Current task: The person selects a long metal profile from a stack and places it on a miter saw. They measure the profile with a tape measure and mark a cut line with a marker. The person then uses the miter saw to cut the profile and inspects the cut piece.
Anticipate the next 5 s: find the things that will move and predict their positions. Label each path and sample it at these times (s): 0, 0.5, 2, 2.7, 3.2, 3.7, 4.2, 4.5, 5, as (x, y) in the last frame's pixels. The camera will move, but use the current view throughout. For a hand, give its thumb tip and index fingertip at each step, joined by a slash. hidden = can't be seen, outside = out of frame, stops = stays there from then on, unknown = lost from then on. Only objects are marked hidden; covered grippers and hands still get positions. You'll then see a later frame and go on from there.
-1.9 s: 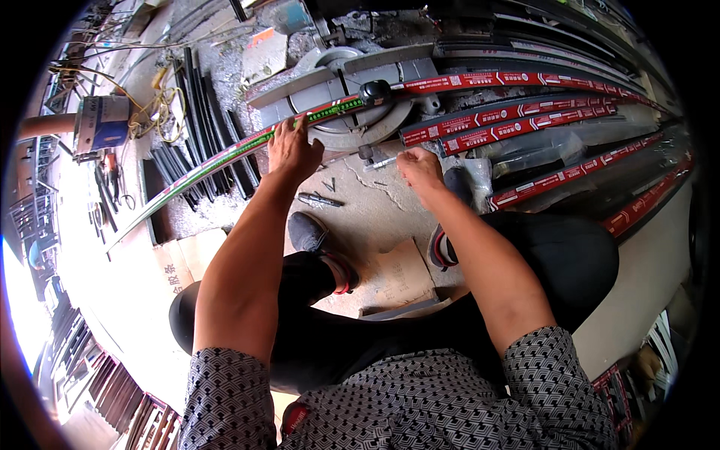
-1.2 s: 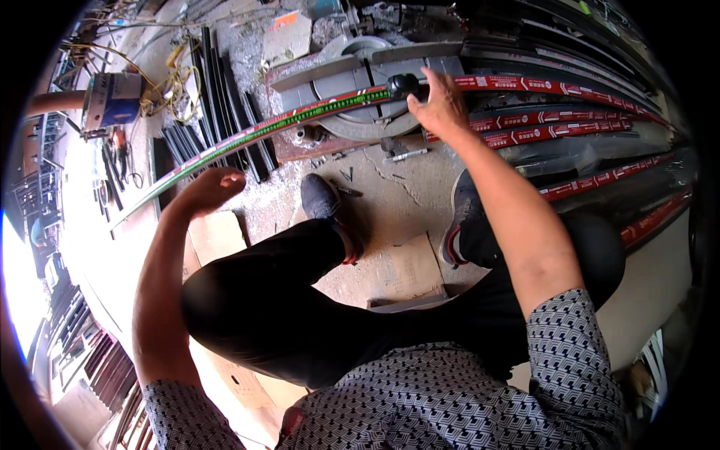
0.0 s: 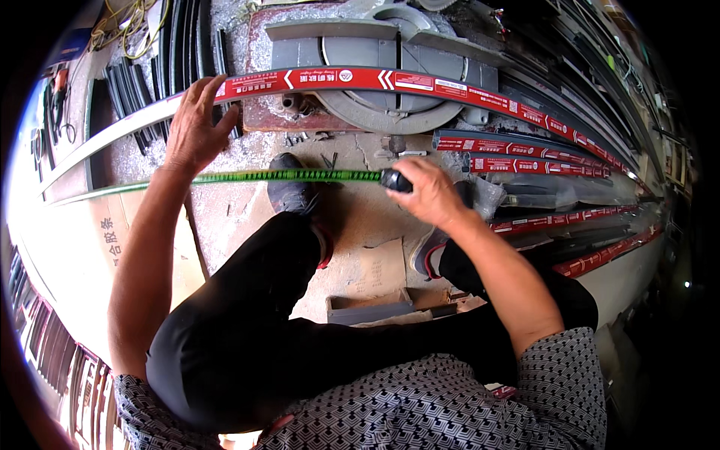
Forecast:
black tape measure with green blade: (395, 180) (384, 182) (348, 193) (382, 192) stops
long metal profile with red film: (377, 80) (374, 82) (385, 89) (386, 102) (375, 105) (382, 93) (379, 91) (377, 86) (379, 75)
left hand: (232, 110)/(223, 76) (223, 102)/(230, 68) (229, 95)/(229, 84) (224, 96)/(225, 86) (216, 101)/(220, 91) (229, 89)/(229, 76) (229, 83)/(226, 76) (225, 80)/(225, 73) (227, 71)/(231, 61)
right hand: (393, 192)/(396, 171) (385, 192)/(386, 169) (332, 198)/(330, 168) (516, 125)/(517, 93) (511, 121)/(512, 101) (518, 115)/(517, 94) (522, 119)/(519, 93) (525, 116)/(524, 91) (527, 109)/(526, 84)

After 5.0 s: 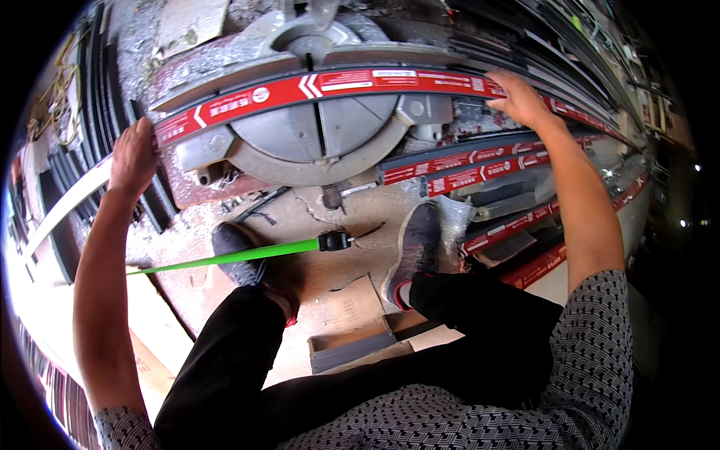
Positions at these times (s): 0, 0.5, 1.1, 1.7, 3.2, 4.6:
left hand: (148, 142)/(148, 132) (152, 141)/(149, 123) (151, 140)/(148, 125) (151, 140)/(148, 127) (152, 141)/(147, 124) (167, 115)/(162, 115)
right hand: (493, 102)/(488, 73) (495, 99)/(491, 71) (495, 98)/(491, 70) (470, 95)/(466, 43) (466, 97)/(459, 62) (459, 93)/(464, 36)

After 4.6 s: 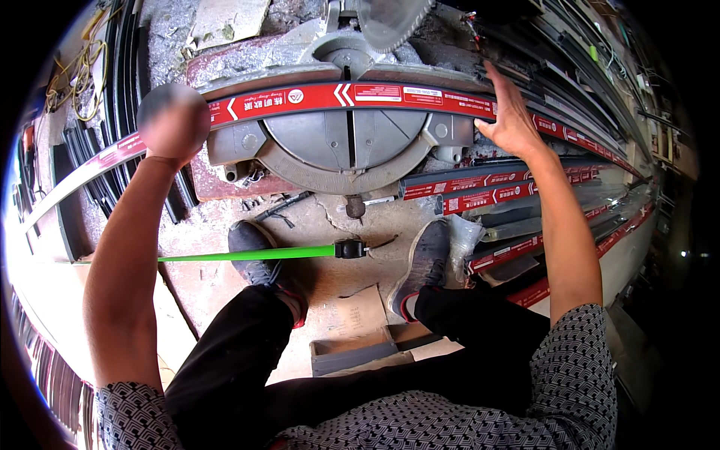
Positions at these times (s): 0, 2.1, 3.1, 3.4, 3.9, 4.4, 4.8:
miter saw with teal handle: (366, 45) (462, 27) (426, 110) (427, 110) (428, 109) (429, 109) (432, 104)
left hand: (197, 108)/(191, 107) (209, 104)/(205, 94) (199, 114)/(195, 109) stops

